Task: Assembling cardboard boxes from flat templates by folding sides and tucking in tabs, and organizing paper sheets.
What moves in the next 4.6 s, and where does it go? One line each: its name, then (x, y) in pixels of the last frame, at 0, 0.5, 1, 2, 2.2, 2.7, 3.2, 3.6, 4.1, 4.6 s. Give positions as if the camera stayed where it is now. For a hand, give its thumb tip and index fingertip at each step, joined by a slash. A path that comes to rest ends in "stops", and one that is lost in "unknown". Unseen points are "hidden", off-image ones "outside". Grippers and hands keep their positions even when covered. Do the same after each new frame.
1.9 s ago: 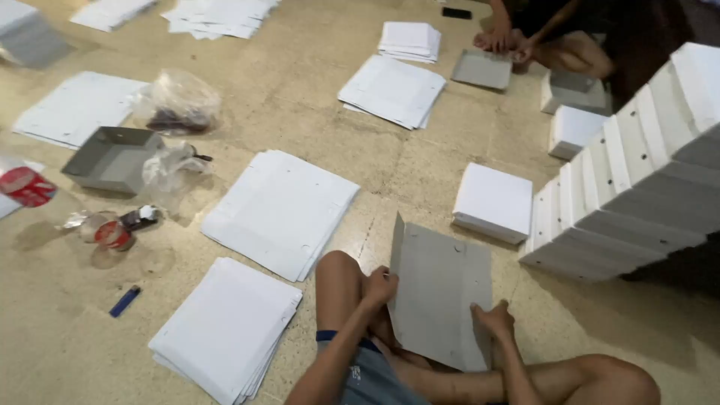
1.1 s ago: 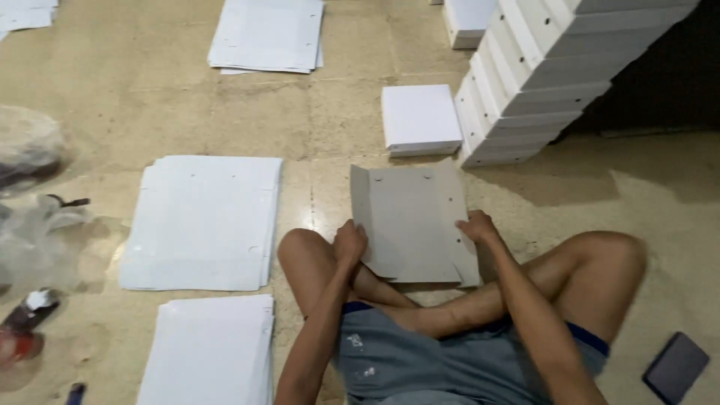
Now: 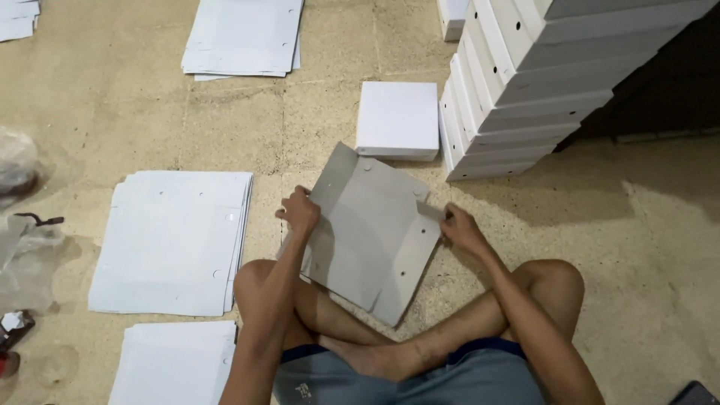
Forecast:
grey cardboard box template: (362, 234) (360, 238) (339, 200) (344, 234) (352, 236) (360, 239) (361, 236) stops
left hand: (309, 202)/(309, 194) (316, 202)/(312, 206) (279, 174)/(279, 170) (385, 294)/(380, 271) (388, 315)/(383, 282) (393, 303)/(392, 303) (395, 298)/(393, 297) (399, 282)/(395, 287) (399, 280)/(400, 289) (392, 307)/(397, 281)
right hand: (435, 229)/(437, 222) (436, 236)/(438, 232) (420, 223)/(424, 217) (387, 201)/(397, 214) (367, 98)/(385, 80) (362, 96)/(379, 79) (401, 157)/(406, 140) (413, 266)/(436, 256) (419, 272)/(423, 273) (415, 282)/(416, 290)

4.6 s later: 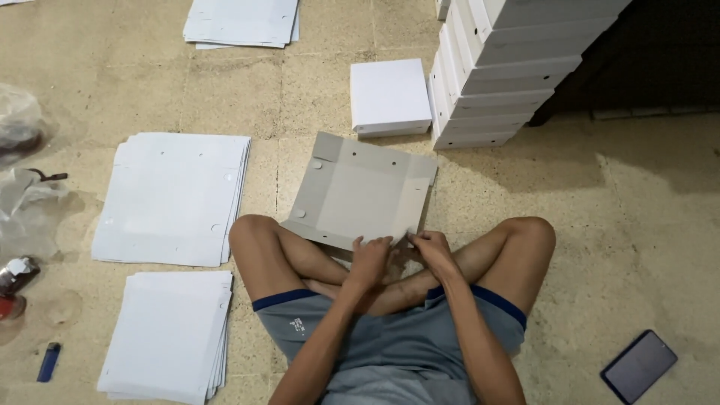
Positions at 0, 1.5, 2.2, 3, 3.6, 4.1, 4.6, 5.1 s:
grey cardboard box template: (360, 194) (357, 187) (357, 184) (365, 200) (365, 202) (367, 204) (360, 209) (360, 205)
left hand: (383, 262)/(389, 239) (384, 232)/(384, 233) (391, 232)/(393, 230) (399, 251)/(398, 256) (405, 259)/(404, 258) (407, 255)/(405, 257) (404, 252)/(403, 249) (423, 189)/(417, 190)
right hand: (406, 237)/(407, 246) (395, 232)/(399, 241) (393, 230)/(395, 239) (435, 214)/(431, 223) (442, 175)/(437, 186) (420, 185)/(423, 175) (410, 200)/(415, 197) (415, 197)/(422, 189)

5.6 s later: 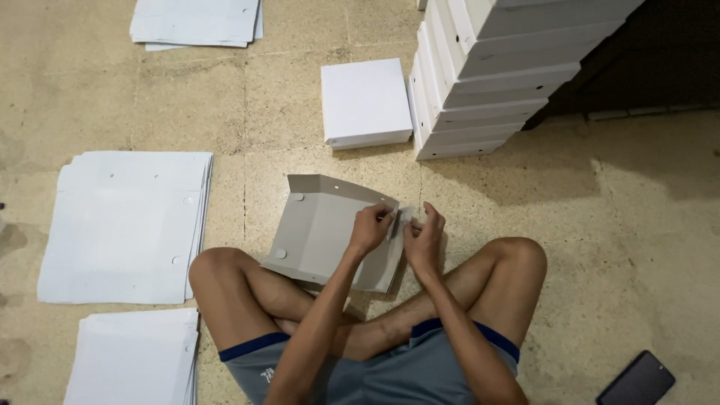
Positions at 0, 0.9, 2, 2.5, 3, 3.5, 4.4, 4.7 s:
grey cardboard box template: (335, 234) (334, 237) (347, 231) (360, 241) (358, 248) (358, 244) (358, 254) (357, 252)
left hand: (392, 217)/(393, 215) (398, 220)/(400, 217) (410, 248)/(407, 252) (403, 297)/(402, 287) (311, 214)/(292, 198) (299, 212)/(302, 209) (313, 205)/(319, 210) (314, 206)/(320, 214)
right hand: (407, 224)/(425, 204) (406, 219)/(405, 227) (425, 212)/(424, 219) (402, 209)/(413, 199) (321, 216)/(321, 191) (315, 217)/(319, 196) (387, 208)/(385, 203) (382, 208)/(380, 215)

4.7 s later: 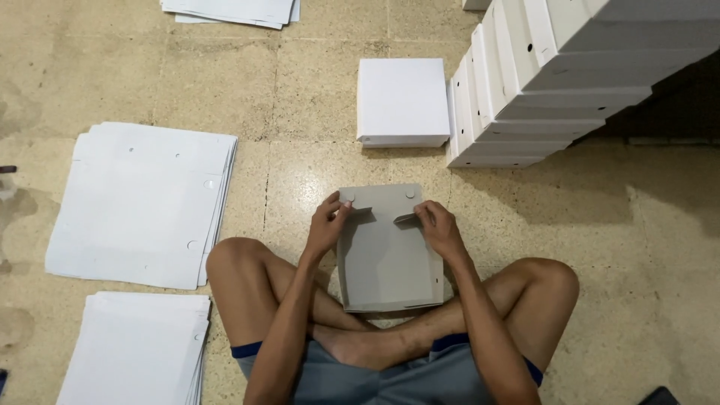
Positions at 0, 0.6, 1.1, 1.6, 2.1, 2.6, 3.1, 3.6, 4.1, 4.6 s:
grey cardboard box template: (389, 251) (395, 262) (379, 262) (368, 242) (363, 238) (363, 241) (358, 240) stops
left hand: (349, 200)/(352, 208) (355, 210)/(354, 206) (374, 195)/(372, 196) (404, 235)/(400, 213) (399, 285)/(398, 269) (398, 297)/(393, 289) (394, 296)/(392, 296) (389, 290)/(388, 290) (388, 291)/(391, 285) (394, 289)/(395, 278)
right hand: (418, 208)/(414, 214) (415, 208)/(425, 197) (422, 224)/(423, 224) (423, 267)/(421, 271) (409, 280)/(408, 285) (406, 280)/(408, 288) (408, 279)/(405, 285) (403, 279)/(399, 288) stops

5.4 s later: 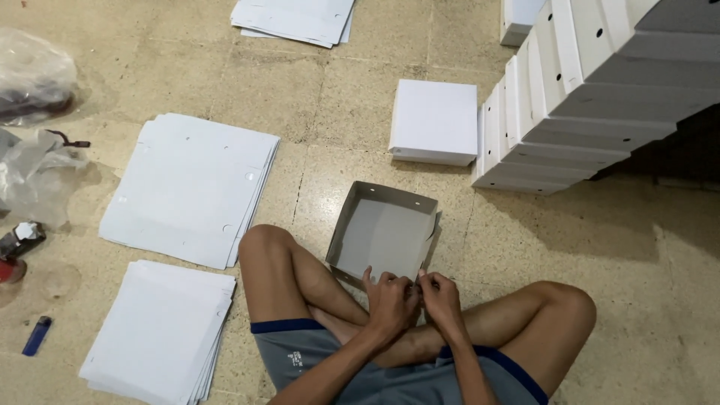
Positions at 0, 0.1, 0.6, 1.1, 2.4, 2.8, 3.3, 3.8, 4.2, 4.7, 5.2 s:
grey cardboard box template: (382, 234) (383, 235) (383, 241) (389, 243) (394, 242) (388, 238) (391, 237) (393, 239) (396, 238) (394, 241) (393, 247)
left hand: (413, 293)/(409, 294) (412, 288)/(407, 292) (412, 295)/(410, 293) (438, 226)/(428, 225) (436, 226)/(436, 226) (438, 230)/(439, 225) (441, 234)/(441, 215) (440, 239)/(443, 218) (424, 229)/(425, 218) (370, 201)/(378, 185) (360, 207)/(372, 200)
right hand: (421, 274)/(421, 294) (421, 275)/(421, 294) (443, 255)/(434, 264) (452, 233)/(449, 237) (444, 223)/(443, 238) (443, 227)/(440, 235) (453, 225)/(442, 233) (445, 224)/(443, 224) (446, 224)/(456, 220) (437, 218)/(439, 202) (437, 213)/(429, 207)

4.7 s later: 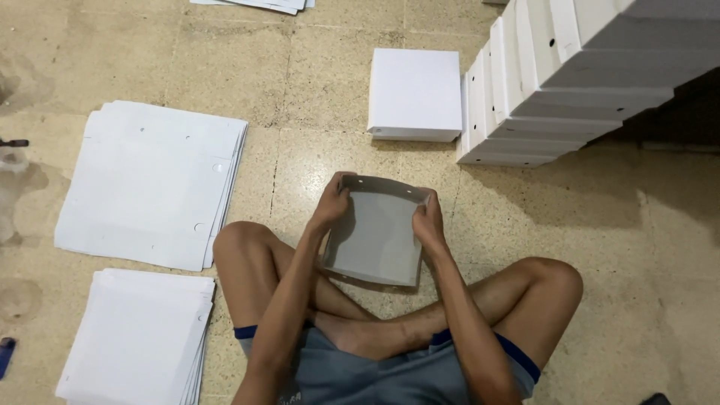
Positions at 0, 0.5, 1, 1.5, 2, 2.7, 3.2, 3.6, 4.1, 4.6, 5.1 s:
left hand: (347, 191)/(355, 173) (337, 198)/(350, 189) (339, 196)/(348, 191) (339, 197)/(347, 193) (339, 196)/(346, 195) (341, 247)/(319, 237) (327, 260)/(323, 270) (325, 260)/(323, 273) (339, 285)/(323, 252) (334, 269)/(329, 247) (332, 268)/(329, 247)
right hand: (420, 205)/(421, 186) (419, 198)/(410, 193) (417, 204)/(410, 196) (415, 204)/(410, 194) (415, 205)/(408, 197) (406, 240)/(426, 230) (414, 265)/(422, 267) (416, 261)/(417, 273) (400, 288)/(420, 252) (410, 274)/(414, 251) (417, 268)/(417, 246)

